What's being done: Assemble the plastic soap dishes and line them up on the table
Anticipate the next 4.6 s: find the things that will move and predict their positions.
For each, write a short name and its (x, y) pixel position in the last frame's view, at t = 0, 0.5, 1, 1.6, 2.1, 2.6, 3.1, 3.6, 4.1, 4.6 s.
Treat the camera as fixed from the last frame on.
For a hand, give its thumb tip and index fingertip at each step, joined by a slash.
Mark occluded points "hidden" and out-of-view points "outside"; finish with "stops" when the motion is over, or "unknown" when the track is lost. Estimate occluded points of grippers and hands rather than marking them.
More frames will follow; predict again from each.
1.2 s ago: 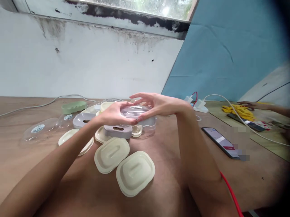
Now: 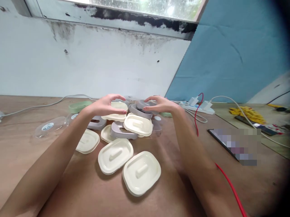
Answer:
cream soap dish base: (142, 172) (142, 172) (136, 170) (143, 138) stops
cream soap dish base: (116, 156) (123, 158) (111, 136) (111, 137) (126, 170) (120, 152) (119, 155) stops
cream soap dish base: (108, 134) (108, 134) (108, 134) (108, 134) (108, 134) (108, 134) (108, 139) (108, 145) (107, 152) (114, 147)
cream soap dish base: (138, 124) (138, 124) (154, 130) (173, 139) stops
grey slotted soap dish tray: (123, 130) (123, 130) (123, 130) (123, 130) (123, 130) (123, 130) (115, 129) (121, 138) (126, 149) (130, 136)
grey slotted soap dish tray: (148, 106) (162, 114) stops
left hand: (127, 113)/(125, 101) (134, 173)/(137, 160) (105, 144)/(113, 138) (109, 144)/(108, 129) (112, 180)/(119, 167) (113, 157)/(114, 145) (105, 134)/(106, 132) (109, 145)/(112, 142) (116, 165)/(114, 136) (115, 157)/(112, 129)
right hand: (142, 107)/(144, 101) (134, 142)/(127, 132) (132, 170)/(126, 139) (136, 144)/(136, 138) (136, 142)/(133, 139) (132, 147)/(130, 139) (136, 141)/(133, 138) (133, 149)/(132, 130) (129, 167)/(129, 149) (132, 149)/(130, 136)

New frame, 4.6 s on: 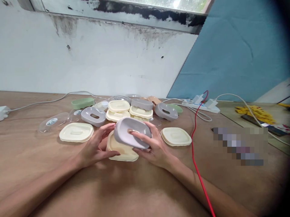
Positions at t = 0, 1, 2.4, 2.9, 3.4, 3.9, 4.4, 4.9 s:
cream soap dish base: (125, 156) (124, 158) (124, 169) hidden hidden hidden hidden hidden
cream soap dish base: (117, 143) (108, 129) stops
grey slotted soap dish tray: (133, 133) (126, 146) (124, 154) (127, 150) (125, 153) (125, 159) (123, 156) (123, 156)
clear lid with round sticker: (54, 122) (54, 122) (54, 122) (59, 120) (54, 107) (123, 155) stops
left hand: (118, 153)/(115, 125) (109, 142)/(113, 127) (116, 174)/(123, 140) (76, 118)/(76, 112) (65, 111)/(58, 101) (121, 158)/(126, 139) (124, 175)/(126, 141) (119, 181)/(123, 141)
right hand: (135, 146)/(132, 132) (130, 161)/(130, 137) (128, 177)/(124, 140) (134, 166)/(127, 136) (131, 173)/(125, 140) (131, 176)/(127, 141) (134, 168)/(126, 145) (133, 171)/(124, 147)

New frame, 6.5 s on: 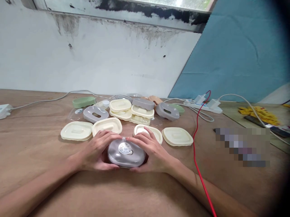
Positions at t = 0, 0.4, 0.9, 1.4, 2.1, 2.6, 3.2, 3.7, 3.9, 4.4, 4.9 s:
cream soap dish base: (107, 128) (106, 127) (100, 116) (109, 131) (125, 156) (124, 156) (123, 150) (124, 149) (124, 149) (124, 158) (124, 166)
grey slotted soap dish tray: (126, 153) (134, 141) (132, 141) (106, 131) (107, 127) stops
grey slotted soap dish tray: (96, 115) (96, 115) (96, 115) (96, 115) (96, 115) (96, 115) (96, 113) (109, 115) (129, 140) (123, 149) (124, 153)
clear lid with round sticker: (126, 150) (134, 138) (132, 138) (105, 128) (106, 125) stops
left hand: (118, 167)/(122, 139) (109, 138)/(111, 128) (101, 124)/(102, 117) unknown
right hand: (131, 170)/(126, 139) (137, 155)/(139, 129) (135, 156)/(134, 128) (111, 142)/(109, 123) (143, 124)/(142, 122) (126, 176)/(124, 157) (123, 162)/(120, 158) (130, 161)/(135, 145) (131, 161)/(139, 133) (123, 164)/(120, 142) (125, 169)/(119, 146)

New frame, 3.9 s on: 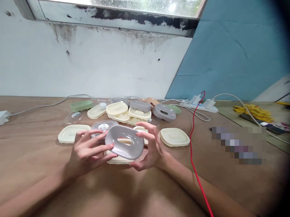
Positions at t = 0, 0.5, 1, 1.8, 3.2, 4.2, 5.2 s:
cream soap dish base: (120, 159) (121, 164) (122, 169) (121, 168) hidden hidden hidden
grey slotted soap dish tray: (125, 142) (119, 151) (120, 155) (121, 153) (121, 151) (118, 150) (118, 150)
clear lid with round sticker: (75, 116) (75, 116) (75, 116) (75, 116) (75, 116) hidden (67, 112)
left hand: (113, 149)/(113, 145) (116, 160)/(109, 147) (116, 169)/(117, 141) (112, 166)/(119, 141) (114, 165)/(119, 140) (86, 127)/(91, 120) (64, 110)/(64, 113)
right hand: (128, 163)/(135, 135) (121, 167)/(117, 144) (123, 171)/(117, 149) (125, 173)/(118, 145) (124, 170)/(115, 145) (122, 171)/(118, 139) (124, 167)/(119, 141)

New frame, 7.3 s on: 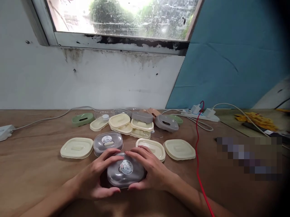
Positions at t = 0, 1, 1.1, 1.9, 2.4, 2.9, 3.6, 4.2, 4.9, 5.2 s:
cream soap dish base: (151, 149) (151, 149) (151, 149) (151, 149) (151, 149) (150, 149) (147, 149) (131, 152) (123, 157) (124, 157)
cream soap dish base: (77, 148) (77, 148) (77, 148) (77, 148) (77, 148) (63, 151) (57, 154) stops
grey slotted soap dish tray: (108, 143) (108, 143) (108, 143) (108, 143) (109, 136) (96, 134) (82, 132) stops
grey slotted soap dish tray: (126, 171) (127, 170) (127, 171) (118, 162) (115, 156) (110, 143) (99, 136) stops
clear lid with round sticker: (107, 140) (107, 140) (107, 140) (107, 140) (108, 135) (95, 132) (81, 130) stops
clear lid with round sticker: (126, 168) (127, 168) (127, 168) (118, 159) (115, 153) (109, 140) (99, 133) stops
left hand: (116, 187)/(124, 159) (117, 188)/(124, 158) (117, 188)/(124, 157) (114, 174)/(116, 150) (110, 167)/(114, 144) (111, 151)/(103, 136) (100, 142)/(98, 131) (112, 172)/(125, 155) (112, 166)/(119, 156) (111, 164)/(118, 157)
right hand: (128, 191)/(125, 153) (129, 192)/(125, 154) (130, 192)/(125, 155) (134, 171)/(132, 151) (133, 167)/(133, 153) (135, 159)/(134, 153) (141, 157)/(137, 145) (147, 142)/(149, 132) (149, 139)/(153, 132) (152, 132)/(158, 126)

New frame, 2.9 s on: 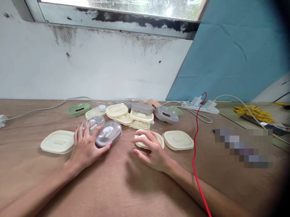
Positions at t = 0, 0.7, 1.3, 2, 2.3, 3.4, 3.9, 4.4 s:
cream soap dish base: (150, 140) (146, 140) (131, 142) (123, 147) (123, 148) (122, 158) (123, 162) (121, 163)
grey slotted soap dish tray: (94, 125) (79, 122) stops
grey slotted soap dish tray: (109, 134) (97, 126) stops
grey slotted soap dish tray: (166, 115) (166, 115) (166, 115) (166, 115) (167, 114) (126, 146) (123, 148) (122, 150)
clear lid with round sticker: (93, 123) (78, 120) stops
clear lid with round sticker: (108, 131) (97, 123) stops
left hand: (110, 142)/(102, 127) (99, 133)/(96, 122) (111, 161)/(124, 145) (111, 156)/(118, 146) (111, 154)/(117, 147) (112, 159)/(114, 136) (113, 159)/(118, 142) (112, 160)/(118, 142)
right hand: (135, 149)/(134, 144) (140, 147)/(136, 136) (146, 133)/(149, 123) (148, 130)/(153, 123) (152, 123)/(159, 118) (130, 156)/(126, 152) (130, 162)/(124, 142) (129, 170)/(122, 143)

